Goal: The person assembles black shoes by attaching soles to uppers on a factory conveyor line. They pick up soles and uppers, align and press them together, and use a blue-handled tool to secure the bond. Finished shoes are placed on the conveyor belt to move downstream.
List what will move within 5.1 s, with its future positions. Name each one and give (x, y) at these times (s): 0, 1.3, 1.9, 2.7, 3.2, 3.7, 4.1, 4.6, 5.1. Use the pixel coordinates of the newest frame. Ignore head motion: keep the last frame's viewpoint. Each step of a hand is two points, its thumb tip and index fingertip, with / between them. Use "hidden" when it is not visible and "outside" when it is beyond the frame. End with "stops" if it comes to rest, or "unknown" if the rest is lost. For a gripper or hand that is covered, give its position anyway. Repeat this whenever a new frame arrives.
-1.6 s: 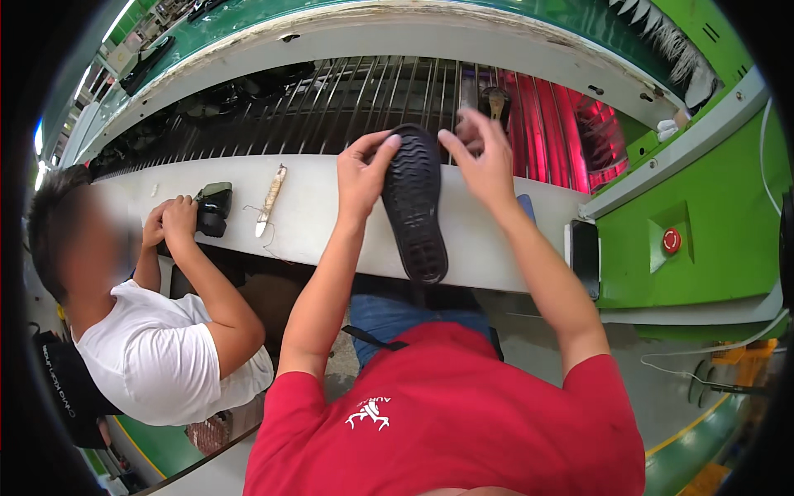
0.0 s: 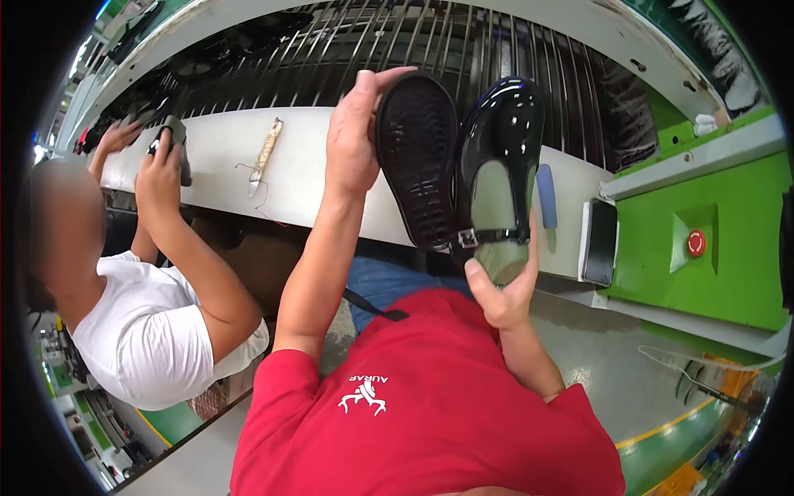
black rubber sole: (418, 159) (402, 142) (404, 148) (407, 158) (411, 155) (414, 158) (413, 160) (418, 159) (439, 155)
glossy black shoe upper on green last: (499, 174) (441, 221) (442, 226) (439, 225) (434, 225) (436, 226) (434, 227) (438, 229) (458, 218)
left hand: (367, 73)/(409, 69) (446, 190)/(417, 114) (448, 201)/(425, 143) (436, 180)/(408, 95) (443, 184)/(410, 102) (442, 185)/(415, 108) (438, 186)/(413, 111) (436, 187)/(419, 114) (464, 192)/(447, 116)
right hand: (475, 266)/(520, 193) (443, 296)/(485, 224) (444, 295)/(486, 228) (446, 305)/(474, 227) (443, 308)/(474, 228) (444, 304)/(475, 228) (444, 307)/(473, 228) (444, 306)/(477, 230) (466, 291)/(501, 219)

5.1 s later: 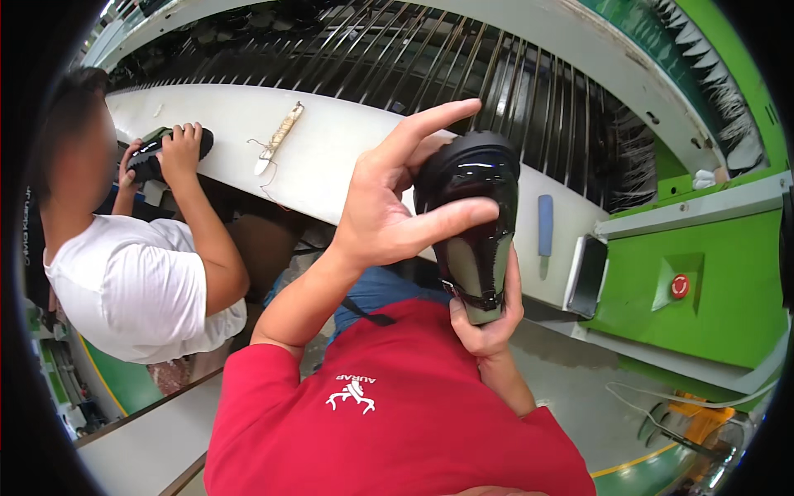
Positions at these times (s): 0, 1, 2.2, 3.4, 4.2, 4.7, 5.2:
black rubber sole: (462, 167) (481, 194) (432, 189) (404, 187) (467, 217) (526, 217) (503, 186)
glossy black shoe upper on green last: (471, 229) (516, 215) (407, 238) (380, 237) (447, 251) (483, 192) (448, 167)
left hand: (487, 205)/(484, 132) (470, 202)/(474, 160) (348, 185)/(364, 153) (296, 172)/(335, 150) (416, 215)/(415, 168) (496, 217)/(490, 113) (472, 192)/(456, 124)
right hand: (459, 303)/(503, 239) (503, 295)/(514, 244) (409, 305)/(446, 245) (425, 340)/(455, 269) (489, 315)/(505, 278) (511, 163)/(529, 94) (550, 139)/(489, 114)

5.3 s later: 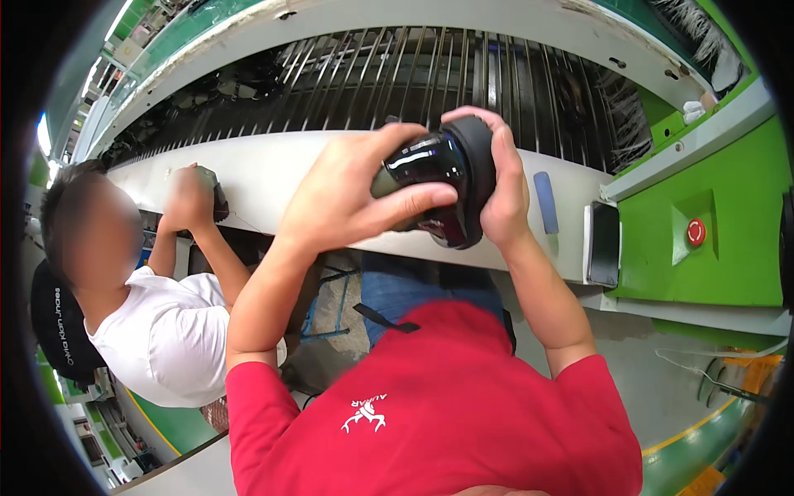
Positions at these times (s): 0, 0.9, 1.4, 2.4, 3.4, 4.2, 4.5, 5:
black rubber sole: (478, 176) (490, 186) (460, 228) (461, 251) (483, 248) (375, 185) (440, 228) (445, 219)
glossy black shoe upper on green last: (426, 177) (449, 190) (413, 221) (435, 230) (460, 218) (467, 195) (454, 202) (463, 194)
left hand: (444, 199)/(424, 133) (466, 219)/(448, 148) (424, 271)/(391, 183) (434, 279)/(422, 223) (460, 249)/(475, 188) (437, 260)/(398, 147) (414, 236)/(399, 189) (429, 219)/(410, 180)
right hand: (507, 128)/(450, 119) (511, 158)/(468, 138) (421, 268)/(447, 197) (454, 274)/(444, 248) (484, 262)/(499, 209) (443, 297)/(488, 168) (473, 246)/(502, 170) (476, 244)/(519, 167)

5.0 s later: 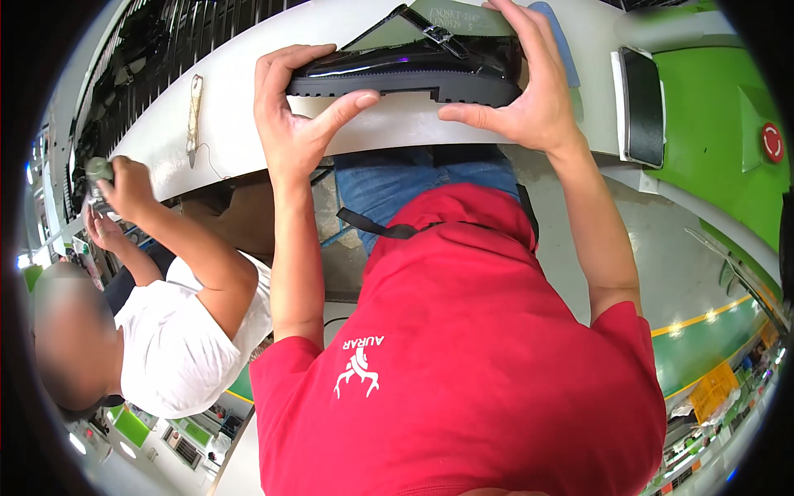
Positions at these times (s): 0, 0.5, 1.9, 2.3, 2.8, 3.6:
black rubber sole: (403, 87) (407, 107) hidden hidden hidden hidden
glossy black shoe upper on green last: (416, 47) (408, 68) hidden hidden hidden hidden
left hand: (374, 96)/(330, 53) (381, 120)/(329, 73) (335, 93)/(306, 83) (343, 92)/(318, 83) (341, 95)/(325, 93) (337, 95)/(326, 95)
right hand: (454, 114)/outside (449, 129)/(486, 9) unknown

